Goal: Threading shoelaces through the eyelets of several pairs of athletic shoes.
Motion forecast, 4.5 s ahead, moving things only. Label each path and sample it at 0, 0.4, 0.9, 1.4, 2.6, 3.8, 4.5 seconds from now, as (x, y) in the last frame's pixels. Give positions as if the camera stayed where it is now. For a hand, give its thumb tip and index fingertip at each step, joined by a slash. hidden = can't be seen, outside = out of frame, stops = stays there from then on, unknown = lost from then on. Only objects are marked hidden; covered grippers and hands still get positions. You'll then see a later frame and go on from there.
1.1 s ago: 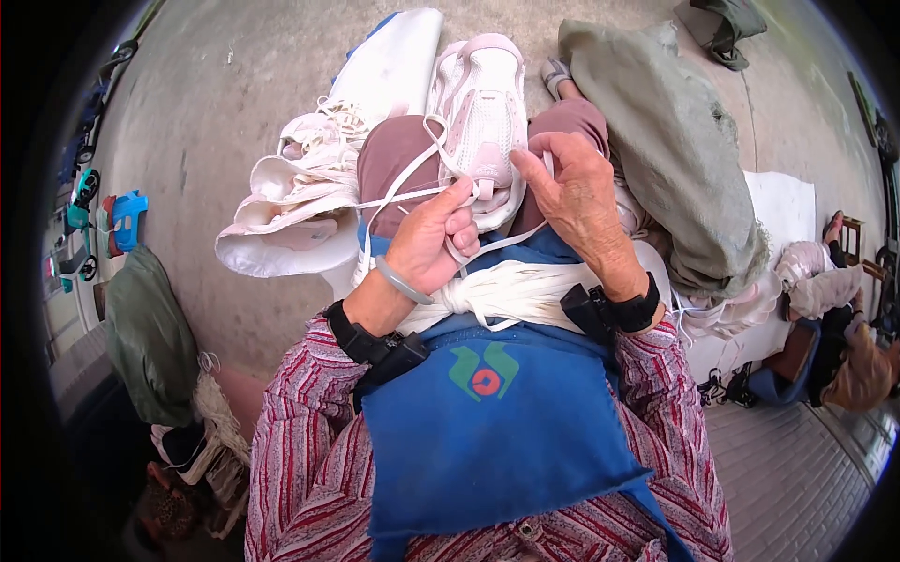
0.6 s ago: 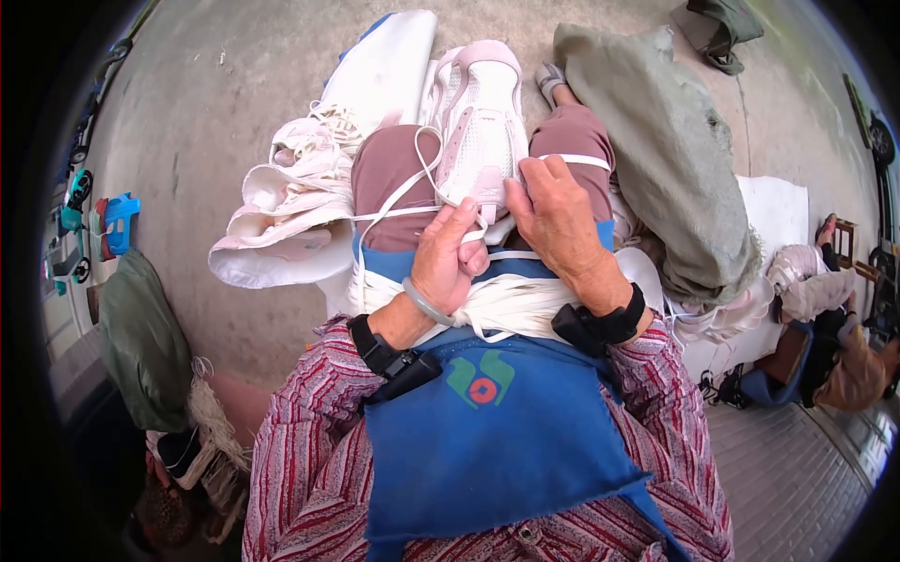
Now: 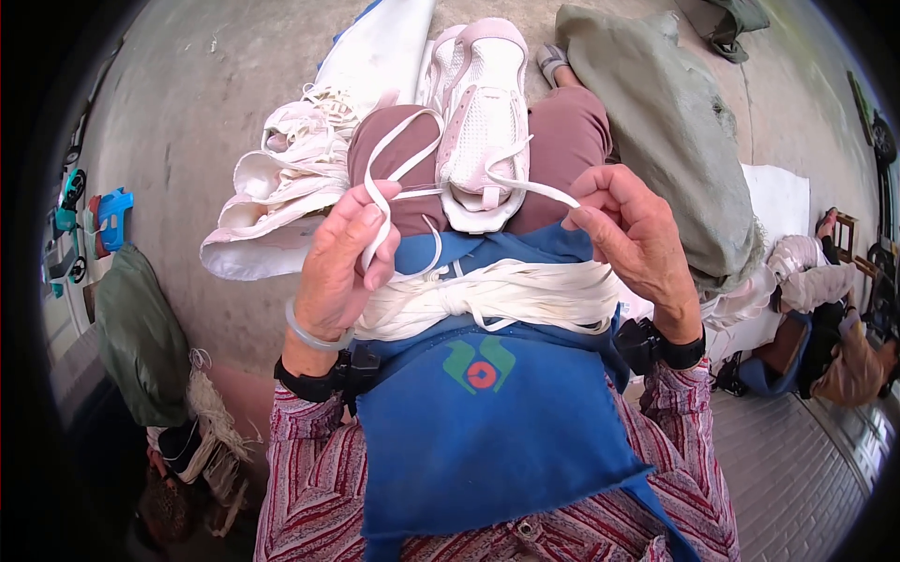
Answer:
white flat shoelace: (415, 192) (389, 199) (401, 212) (380, 172) (471, 90) (497, 98) (501, 95)
left hand: (376, 210)/(404, 198) (165, 217)/(173, 206) (306, 177)/(312, 175) (447, 219)/(460, 194) (441, 79)/(452, 75) (478, 102)/(476, 81) (483, 97)/(486, 85)
right hand: (579, 221)/(574, 208) (630, 174)/(630, 163) (554, 169)/(552, 156) (575, 161)/(576, 148) (521, 101)/(523, 93) stops

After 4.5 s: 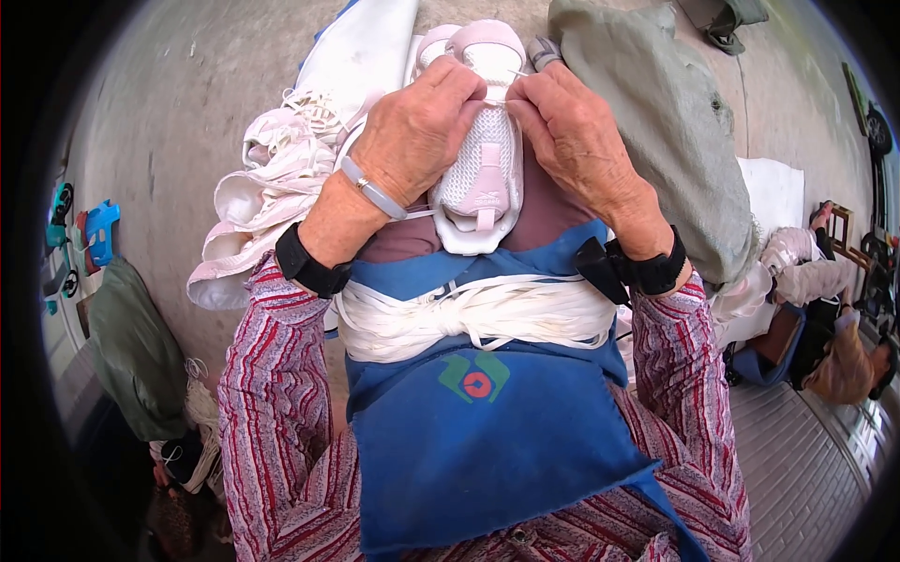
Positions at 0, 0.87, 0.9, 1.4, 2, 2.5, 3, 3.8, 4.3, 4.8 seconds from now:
white flat shoelace: (495, 104) (491, 107) (490, 106) (494, 107) (491, 110) (493, 106) (494, 105) (486, 113) (484, 105) (466, 108)
left hand: (475, 106)/(479, 93) (470, 109)/(471, 96) (470, 109)/(471, 96) (472, 108)/(473, 96) (469, 112)/(470, 100) (475, 112)/(470, 102) (472, 104)/(470, 96) (468, 109)/(466, 101) (469, 108)/(467, 98) (457, 125)/(453, 108)
right hand: (513, 108)/(518, 101) (513, 117)/(519, 106) (512, 117)/(519, 106) (523, 119)/(523, 108) (521, 122)/(518, 112) (522, 118)/(522, 109) (521, 113)/(524, 102) (510, 126)/(508, 115) (509, 118)/(506, 111) (487, 120)/(483, 100)

